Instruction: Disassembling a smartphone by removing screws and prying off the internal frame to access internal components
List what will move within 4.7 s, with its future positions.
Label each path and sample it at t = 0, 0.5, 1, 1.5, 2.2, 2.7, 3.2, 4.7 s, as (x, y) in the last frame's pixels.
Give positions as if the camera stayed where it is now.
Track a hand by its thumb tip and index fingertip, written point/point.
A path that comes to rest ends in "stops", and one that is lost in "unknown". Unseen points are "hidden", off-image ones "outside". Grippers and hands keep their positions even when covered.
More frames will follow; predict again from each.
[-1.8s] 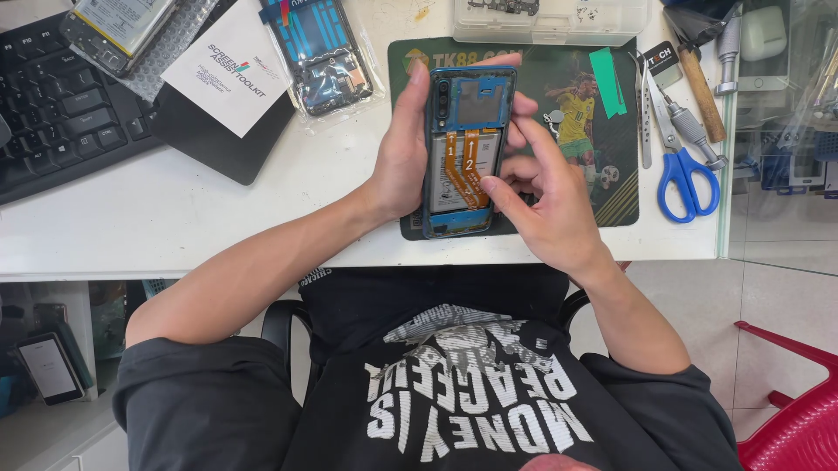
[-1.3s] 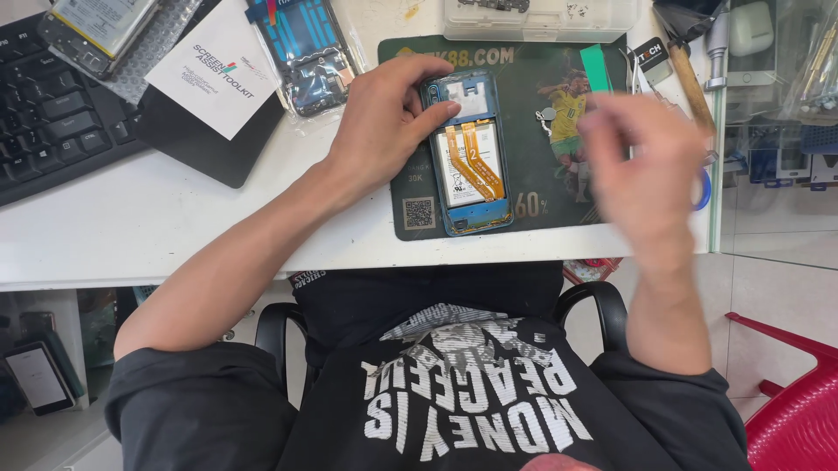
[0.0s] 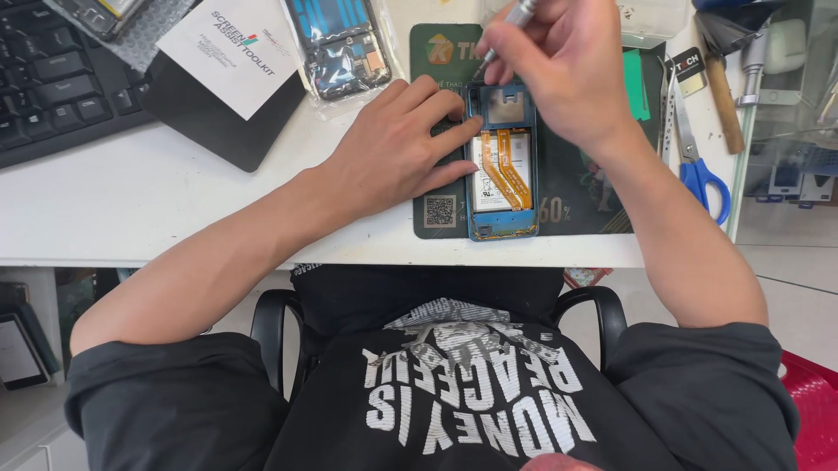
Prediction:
silver precision screwdriver: (511, 26) (508, 31) (492, 68) (496, 44) (492, 46) (494, 42) (498, 63) hidden
right hand: (490, 30)/(490, 50) (475, 49)/(517, 19) (472, 76)/(487, 39) (463, 75)/(482, 20) (485, 67)/(480, 53) (456, 44)/(502, 43) (488, 78)/(493, 75) unknown

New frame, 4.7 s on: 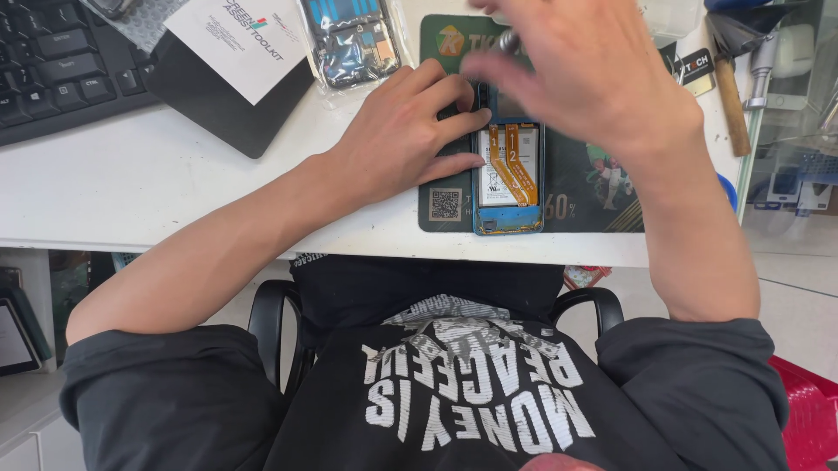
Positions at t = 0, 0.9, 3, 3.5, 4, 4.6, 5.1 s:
smartphone body with battery: (508, 157) (508, 157) (508, 157) (509, 157) (524, 171) (555, 103) (546, 71)
blue phone midframe: (508, 157) (508, 157) (508, 157) (508, 157) (529, 177) (552, 92) (557, 64)
silver precision screwdriver: hidden (509, 48) hidden hidden (788, 48) (767, 82) (767, 82)
orange flex cable marked 1: (501, 169) (501, 169) (501, 169) (499, 166) (528, 181) hidden hidden
orange flex cable marked 2: (516, 166) (516, 166) (516, 166) (514, 163) (535, 169) hidden hidden

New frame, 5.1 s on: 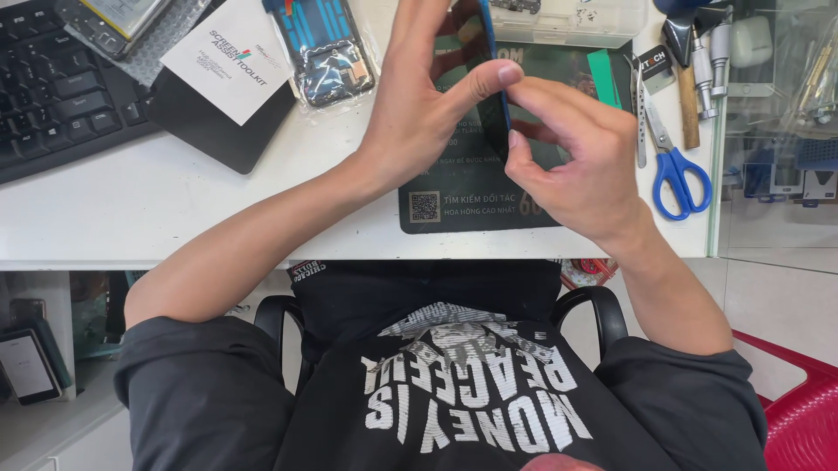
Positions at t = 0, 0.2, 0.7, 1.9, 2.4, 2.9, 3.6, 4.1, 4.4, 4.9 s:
smartphone body with battery: (484, 72) (491, 75) (505, 89) (471, 132) (487, 102) (473, 100) stops
blue phone midframe: (496, 65) (507, 64) (549, 73) (360, 84) (68, 99) (110, 111) stops
orange flex cable marked 1: hidden hidden hidden (477, 138) (472, 125) (461, 107) (457, 123) stops
orange flex cable marked 2: hidden hidden hidden (489, 135) (485, 125) (479, 107) (472, 120) stops
left hand: (515, 62)/outside (527, 73)/outside (526, 132)/(545, 10) (447, 76)/(485, 80) (481, 98)/(486, 65) (481, 115)/(478, 56) (457, 80)/(479, 53) (460, 72)/(485, 58) (454, 63)/(489, 57) (449, 65)/(478, 36)
right hand: (523, 131)/(506, 84) (532, 127)/(512, 80) (539, 100)/(550, 25) (361, 9)/(374, 72) (68, 84)/(92, 79) (493, 13)/(496, 23) (491, 61)/(494, 66) (493, 66)/(499, 71) (485, 61)/(489, 60) (485, 64)/(488, 71)

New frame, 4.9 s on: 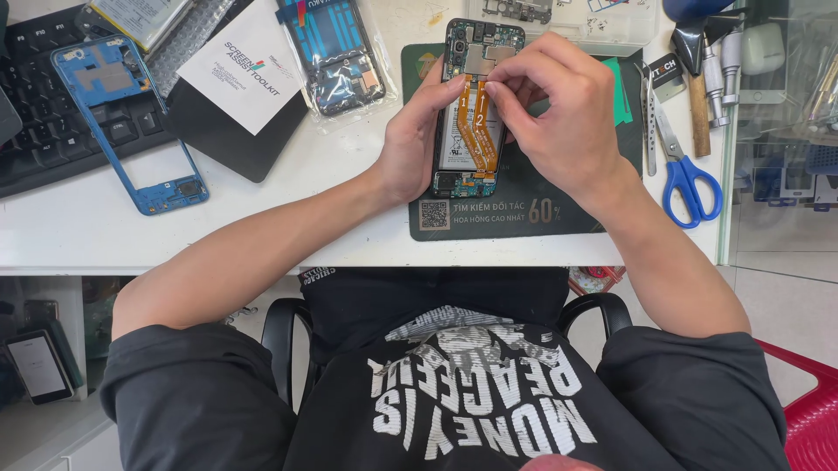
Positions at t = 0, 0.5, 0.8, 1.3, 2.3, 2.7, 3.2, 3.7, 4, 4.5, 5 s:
smartphone body with battery: (475, 110) (474, 111) (476, 111) (476, 114) (477, 115) (477, 121) (471, 130) (458, 156) (454, 160) stops
orange flex cable marked 1: (465, 128) (465, 128) (468, 129) (467, 131) (469, 131) (470, 135) (466, 142) (450, 160) (446, 164) stops
orange flex cable marked 2: (481, 126) (481, 127) (482, 127) (482, 130) (485, 129) (486, 135) (480, 145) (465, 166) (461, 168) stops
left hand: (457, 79)/(486, 50) (466, 85)/(487, 59) (466, 78)/(500, 71) (469, 78)/(490, 57) (462, 68)/(491, 64) (467, 66)/(516, 113) (471, 61)/(517, 135) (488, 54)/(509, 143) (486, 61)/(508, 142) (484, 52)/(501, 143) (485, 58)/(509, 143)
right hand: (492, 77)/(495, 84) (482, 86)/(490, 88) (484, 81)/(495, 88) (487, 89)/(492, 85) (488, 85)/(490, 89) (478, 91)/(488, 91) (499, 97)/(503, 102) (513, 124)/(505, 135) (510, 122)/(499, 139) (505, 116)/(501, 129) (510, 128)/(504, 135)

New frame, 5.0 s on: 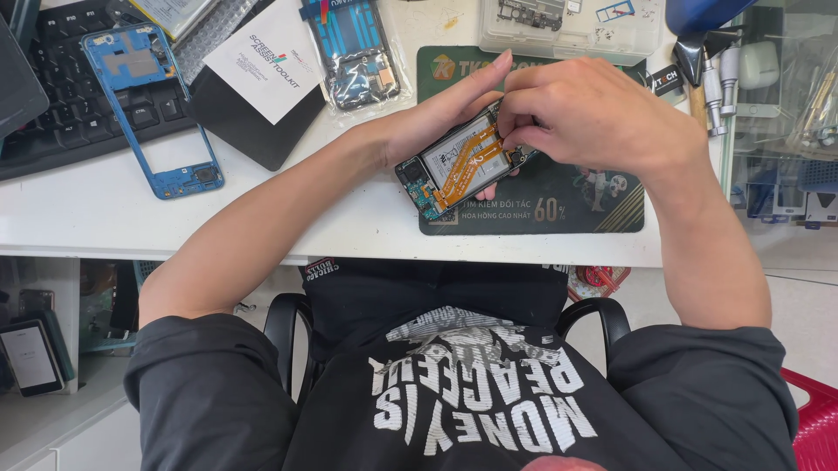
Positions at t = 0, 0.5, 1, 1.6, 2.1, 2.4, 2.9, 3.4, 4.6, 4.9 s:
smartphone body with battery: (467, 154) (467, 153) (467, 155) (469, 156) (466, 107) (463, 120) (461, 126) (457, 126) (420, 70) (411, 58)
orange flex cable marked 1: (460, 158) (461, 157) (460, 157) (463, 159) (456, 119) (468, 100) (473, 105) (463, 118) (457, 89) (457, 89)
orange flex cable marked 2: (474, 162) (475, 161) (475, 161) (477, 163) (470, 120) (478, 97) hidden hidden hidden (420, 58)
left hand: (509, 57)/(522, 143) (506, 55)/(513, 141) (506, 56)/(520, 146) (505, 56)/(525, 141) (458, 13)/(509, 71) (471, 17)/(498, 99) (479, 25)/(493, 109) (480, 27)/(465, 112) (436, 6)/(437, 30) (381, 2)/(433, 21)
right hand: (521, 130)/(515, 137) (519, 127)/(519, 132) (512, 115)/(507, 119) (510, 112)/(517, 113) (471, 158)/(479, 159) (449, 176)/(454, 178) (451, 180)/(453, 182) (447, 177)/(451, 183) (481, 118)/(484, 91) (487, 106)/(490, 90)

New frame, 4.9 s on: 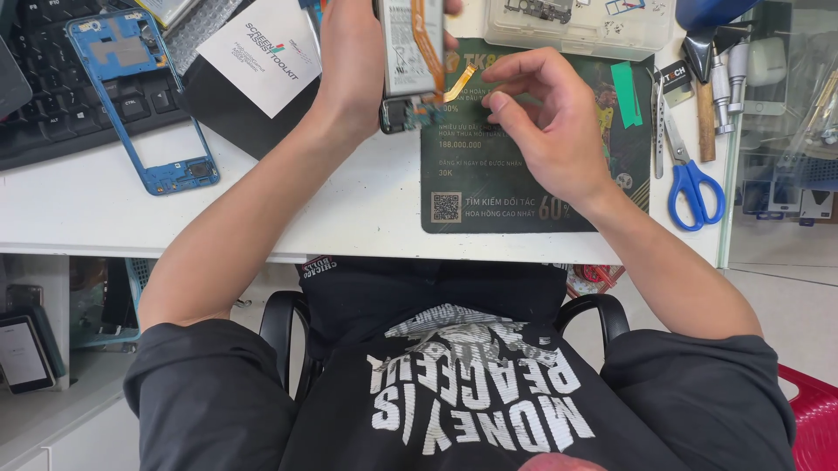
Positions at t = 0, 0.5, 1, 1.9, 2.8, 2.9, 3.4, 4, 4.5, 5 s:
smartphone body with battery: (414, 46) (444, 74) (442, 73) (440, 71) (462, 87) (479, 99) (485, 111) (460, 85) stops
orange flex cable marked 2: (423, 46) (452, 82) (451, 78) (451, 74) (500, 132) (500, 132) hidden hidden hidden hidden
left hand: outside/(437, 8) outside/(492, 26) outside/(489, 29) outside/(480, 9) outside/(513, 32) (450, 14)/(515, 69) (473, 39)/(532, 77) outside/(514, 40) outside/(500, 36) outside/(497, 50)
right hand: (492, 98)/(495, 81) (465, 139)/(463, 140) (469, 131)/(465, 135) (460, 138)/(479, 101) (525, 67)/(531, 70) (513, 66)/(523, 73) (503, 84)/(516, 83) (489, 126)/(496, 124) (473, 150)/(478, 147) (467, 151)/(471, 154)

